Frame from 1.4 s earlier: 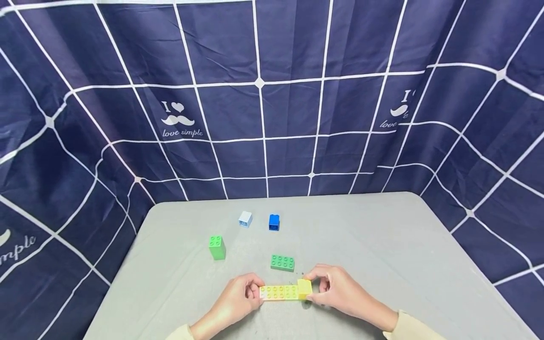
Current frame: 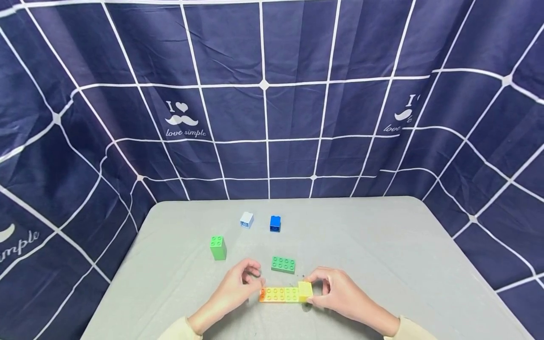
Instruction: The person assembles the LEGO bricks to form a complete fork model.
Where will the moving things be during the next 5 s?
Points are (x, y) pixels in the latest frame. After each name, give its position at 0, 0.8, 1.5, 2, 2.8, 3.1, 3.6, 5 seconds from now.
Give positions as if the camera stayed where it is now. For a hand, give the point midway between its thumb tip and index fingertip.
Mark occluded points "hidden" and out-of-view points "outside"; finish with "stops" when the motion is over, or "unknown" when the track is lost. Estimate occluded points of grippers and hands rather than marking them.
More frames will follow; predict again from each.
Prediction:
left hand: (270, 277) (272, 256) (274, 238) (277, 230) (280, 220) (281, 220) (282, 225) (282, 236)

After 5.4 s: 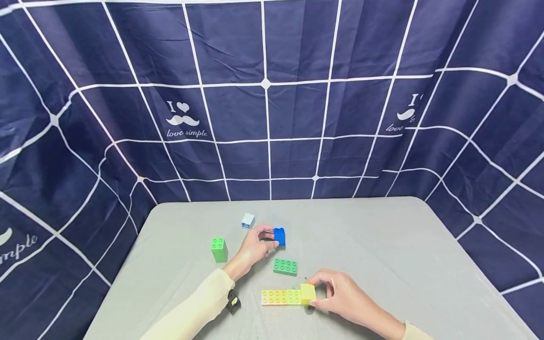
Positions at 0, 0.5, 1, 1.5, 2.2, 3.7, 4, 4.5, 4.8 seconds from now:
dark blue square brick: (280, 237) (278, 244) (280, 251) (280, 263) (284, 280) (289, 293) stops
left hand: (285, 240) (282, 248) (284, 255) (285, 266) (288, 283) (293, 300) stops

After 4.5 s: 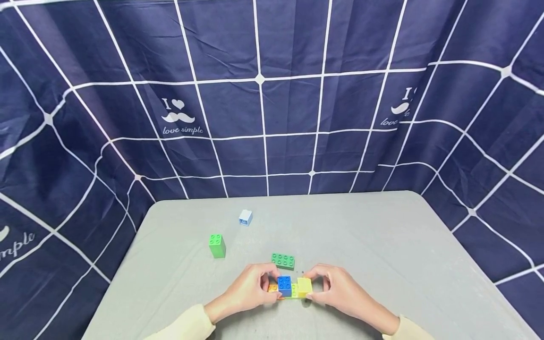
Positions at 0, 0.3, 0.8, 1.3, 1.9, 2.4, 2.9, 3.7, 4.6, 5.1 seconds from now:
left hand: (287, 294) (287, 294) (288, 291) (288, 291) (292, 290) (292, 294) (292, 294) (292, 293) (281, 260) (262, 236)

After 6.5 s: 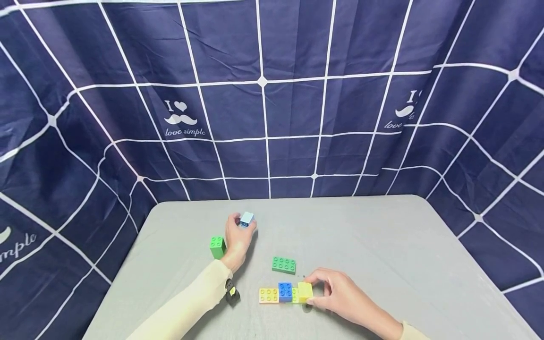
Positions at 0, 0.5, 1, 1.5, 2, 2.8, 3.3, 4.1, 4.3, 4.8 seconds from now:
light blue square brick: (246, 219) (247, 219) (248, 219) (249, 220) (251, 221) (256, 225) (258, 229) (260, 241) (259, 243) (258, 253)
left hand: (254, 220) (255, 222) (256, 223) (255, 223) (257, 225) (264, 229) (265, 231) (267, 240) (266, 242) (265, 253)

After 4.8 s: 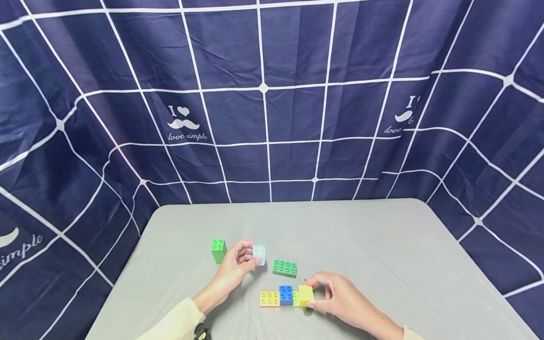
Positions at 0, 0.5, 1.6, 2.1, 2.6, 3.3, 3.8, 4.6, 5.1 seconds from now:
light blue square brick: (259, 255) (259, 263) (260, 286) (260, 291) (263, 293) (266, 295) (266, 295) (266, 295) (266, 290)
left hand: (266, 256) (267, 265) (269, 290) (271, 296) (272, 301) (275, 303) (275, 303) (276, 305) (275, 301)

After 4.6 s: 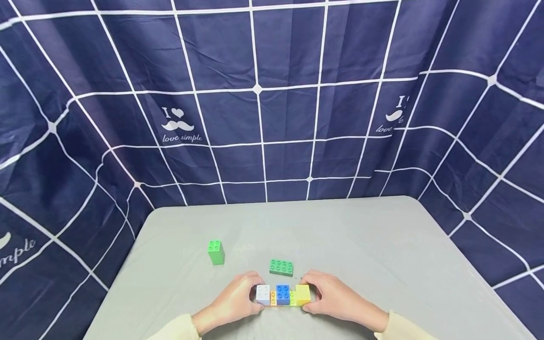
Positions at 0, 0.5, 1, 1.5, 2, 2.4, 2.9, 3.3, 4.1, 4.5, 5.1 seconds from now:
dark blue square brick: (283, 294) (282, 290) (282, 274) (281, 262) stops
light blue square brick: (263, 294) (263, 288) (263, 270) (263, 259) (263, 256) (263, 256) (263, 257) (263, 258) stops
long yellow plate with yellow end brick: (285, 298) (284, 296) (284, 280) (283, 267) stops
left hand: (273, 304) (271, 299) (274, 280) (276, 269) (275, 266) (277, 266) (280, 268) (280, 269) (279, 269) (270, 270) (250, 275)
right hand: (309, 304) (308, 303) (307, 287) (304, 273) (303, 270) (304, 271) (301, 271) (301, 272) (301, 272) (299, 268) (298, 267)

